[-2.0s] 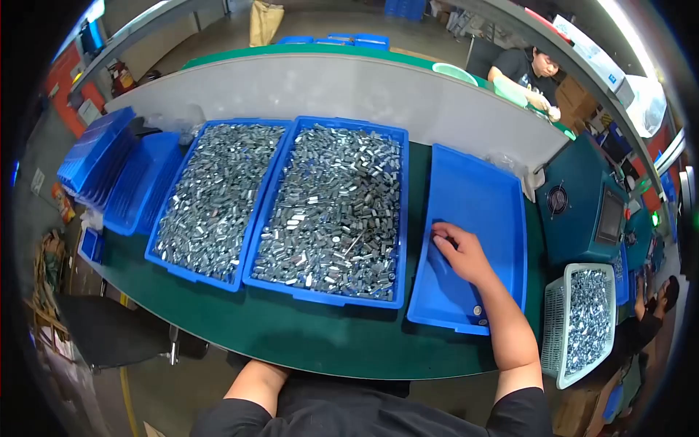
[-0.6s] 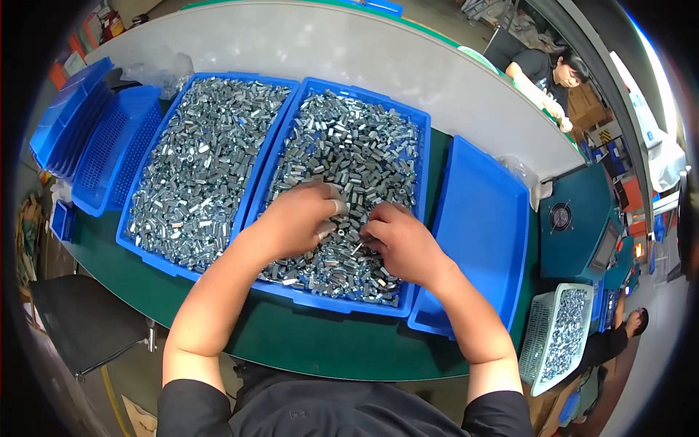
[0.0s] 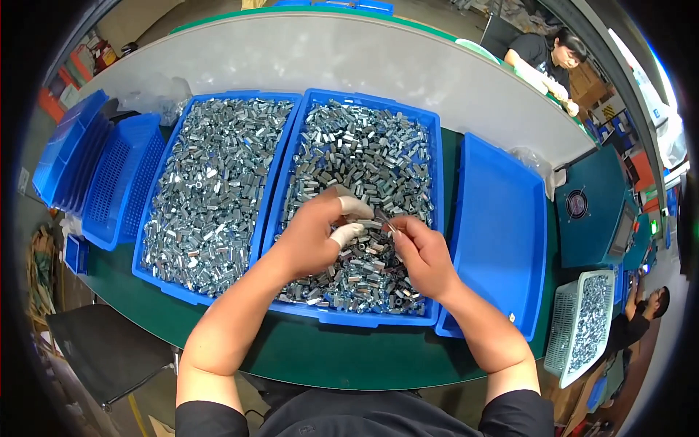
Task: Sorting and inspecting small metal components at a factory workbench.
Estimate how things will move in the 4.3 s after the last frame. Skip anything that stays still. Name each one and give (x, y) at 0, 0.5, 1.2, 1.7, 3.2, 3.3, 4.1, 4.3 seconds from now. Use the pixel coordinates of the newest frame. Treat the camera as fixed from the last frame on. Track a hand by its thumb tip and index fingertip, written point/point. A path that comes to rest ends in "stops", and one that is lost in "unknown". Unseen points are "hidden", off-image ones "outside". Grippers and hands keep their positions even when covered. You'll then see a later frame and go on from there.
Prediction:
thin metal gauge pin: (388, 224) (382, 233) (402, 237) (395, 236) (398, 220) (397, 220) (389, 223) (388, 227)
left hand: (360, 228)/(367, 216) (354, 235)/(364, 222) (358, 246)/(369, 233) (355, 239)/(365, 228) (338, 231)/(342, 206) (337, 236)/(341, 210) (345, 226)/(354, 212) (349, 227)/(359, 210)
right hand: (396, 231)/(385, 230) (383, 242)/(375, 240) (381, 242)/(376, 214) (385, 240)/(387, 256) (401, 222)/(399, 245) (400, 224)/(398, 245) (393, 227)/(393, 246) (389, 229)/(392, 247)

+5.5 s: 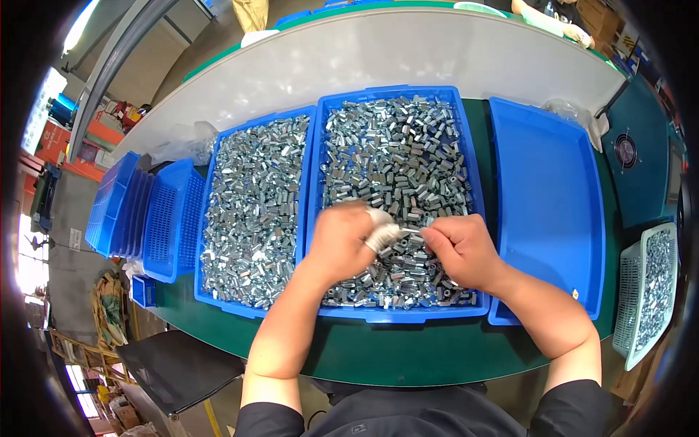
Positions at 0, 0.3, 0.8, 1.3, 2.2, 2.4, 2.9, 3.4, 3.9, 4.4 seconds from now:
thin metal gauge pin: (412, 231) (409, 225) (411, 224) (408, 224) (415, 224) (417, 232) (410, 236) (410, 241) (412, 244) (418, 215)
small silver hex spacers: hidden hidden hidden hidden (398, 227) (406, 234) (395, 240) (394, 242) (405, 244) hidden
left hand: (384, 223)/(382, 218) (372, 213)/(372, 191) (296, 173)/(287, 161) (349, 206)/(359, 187) (398, 226)/(390, 232) (404, 231)/(388, 244) (394, 239)/(387, 251) (391, 237)/(388, 257) (406, 248)/(404, 237) (338, 190)/(335, 182)
right hand: (425, 229)/(433, 246) (427, 225)/(433, 242) (431, 217)/(434, 237) (428, 218)/(431, 238) (430, 218)/(429, 236) (427, 223)/(429, 239) (425, 227)/(425, 236) (421, 242)/(426, 242) (419, 245)/(430, 252) (438, 215)/(438, 231)

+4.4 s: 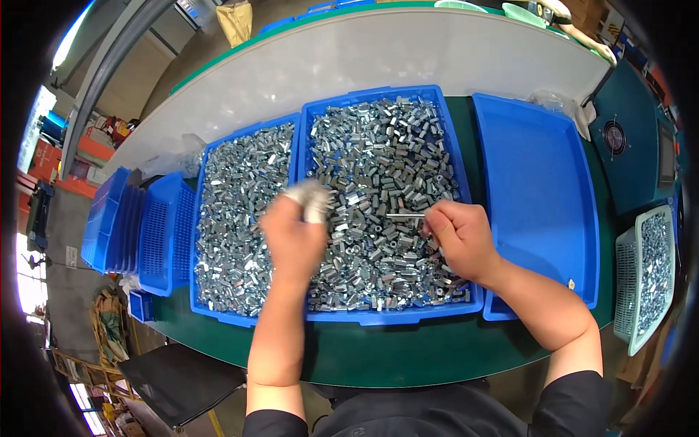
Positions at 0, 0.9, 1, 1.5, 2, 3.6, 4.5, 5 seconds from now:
thin metal gauge pin: (406, 216) (397, 221) (397, 221) (399, 221) (402, 234) hidden (401, 228) (408, 241)
small silver hex spacers: hidden hidden hidden (380, 222) (394, 236) hidden hidden hidden
small silver hex spacers: hidden hidden hidden hidden hidden hidden (385, 229) (400, 243)
left hand: (326, 195)/(323, 188) (344, 223)/(347, 207) (349, 218)/(353, 204) (376, 228)/(381, 213) (379, 240)/(386, 225) (358, 218)/(364, 200) (382, 230)/(381, 222) (396, 244)/(394, 241)
right hand: (426, 215)/(427, 231) (419, 217)/(420, 229) (419, 216)/(419, 228) (418, 217)/(420, 227) (409, 233)/(418, 237) unknown

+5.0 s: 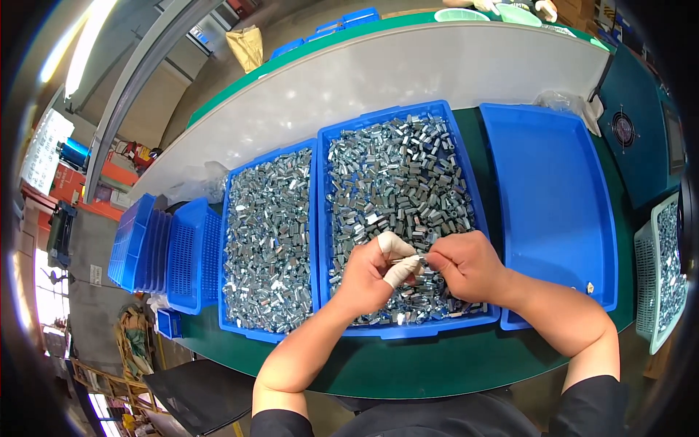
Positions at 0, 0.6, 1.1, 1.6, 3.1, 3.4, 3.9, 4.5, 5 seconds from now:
thin metal gauge pin: (424, 256) (418, 240) (414, 237) (411, 237) (418, 257) (421, 251) (414, 235) (410, 235) (414, 244)
small silver hex spacers: hidden hidden hidden hidden hidden hidden hidden (381, 228) (401, 246)
left hand: (412, 259)/(410, 256) (388, 240)/(384, 230) (381, 250)/(388, 233) (382, 242)/(389, 230) (407, 257)/(404, 253) (414, 256)/(410, 251) (306, 202)/(298, 192) (379, 230)/(381, 223) (395, 246)/(398, 237)
right hand: (428, 256)/(437, 261) (437, 236)/(441, 253) (435, 232)/(439, 250) (431, 233)/(436, 250) (421, 259)/(435, 262) (425, 253)/(437, 267) (435, 232)/(441, 250) (431, 234)/(442, 251) (428, 242)/(436, 254)

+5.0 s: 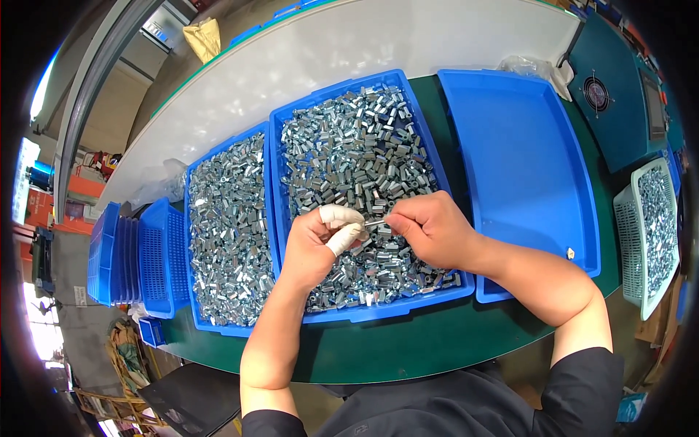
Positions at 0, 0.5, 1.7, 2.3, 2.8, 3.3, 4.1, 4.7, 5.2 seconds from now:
thin metal gauge pin: (376, 222) (380, 236) (372, 212) (369, 216) (370, 220) (371, 225) (383, 233) (375, 213) (373, 214)
small silver hex spacers: (363, 225) (375, 236) hidden hidden hidden hidden hidden hidden hidden
small silver hex spacers: hidden hidden hidden (343, 219) (343, 223) (353, 226) (375, 236) hidden hidden
left hand: (356, 225)/(358, 216) (371, 237)/(370, 234) (318, 220)/(321, 203) (343, 229)/(342, 212) (341, 231)/(344, 215) (350, 229)/(353, 210) (368, 237)/(371, 230) (274, 191)/(265, 184) (366, 241)/(365, 224)
right hand: (390, 219)/(401, 229) (385, 238)/(399, 243) (393, 212)/(401, 230) (390, 214)/(399, 229) (390, 218)/(400, 231) (388, 223)/(397, 235) (389, 230)/(402, 240) (393, 210)/(403, 227) (393, 208)/(400, 227)

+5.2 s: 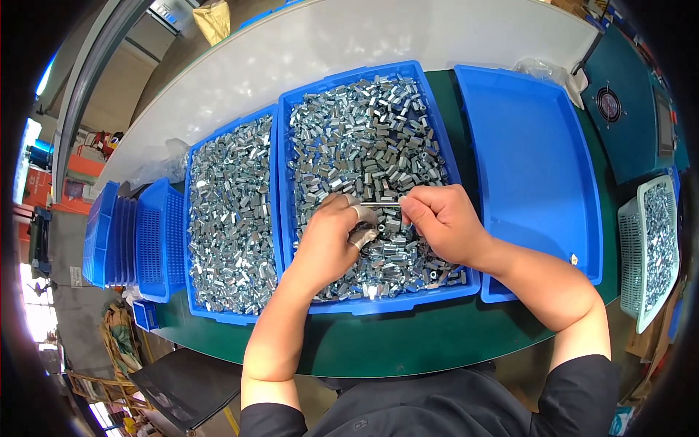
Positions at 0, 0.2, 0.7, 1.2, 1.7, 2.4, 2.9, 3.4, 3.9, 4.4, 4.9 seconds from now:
thin metal gauge pin: (381, 204) (381, 206) (383, 214) (384, 217) (391, 228) (389, 221) (391, 229) (391, 217) (385, 202) stops
small silver hex spacers: hidden (355, 207) (362, 216) (371, 221) (384, 231) (376, 226) (383, 231) (379, 219) hidden hidden hidden
left hand: (371, 232)/(371, 215) (357, 211)/(354, 199) (358, 217)/(360, 200) (372, 227)/(368, 214) (380, 235)/(374, 227) (373, 230)/(369, 230) (379, 237)/(377, 227) (368, 220)/(364, 214) (342, 219)/(348, 203) (357, 211)/(364, 192) (340, 213)/(351, 196)
right hand: (403, 199)/(408, 220) (401, 201)/(409, 220) (400, 207)/(409, 224) (398, 213)/(410, 225) (397, 220)/(411, 229) (400, 215)/(405, 222) (397, 227)/(410, 232) (402, 210)/(409, 225) (408, 195)/(412, 213) stops

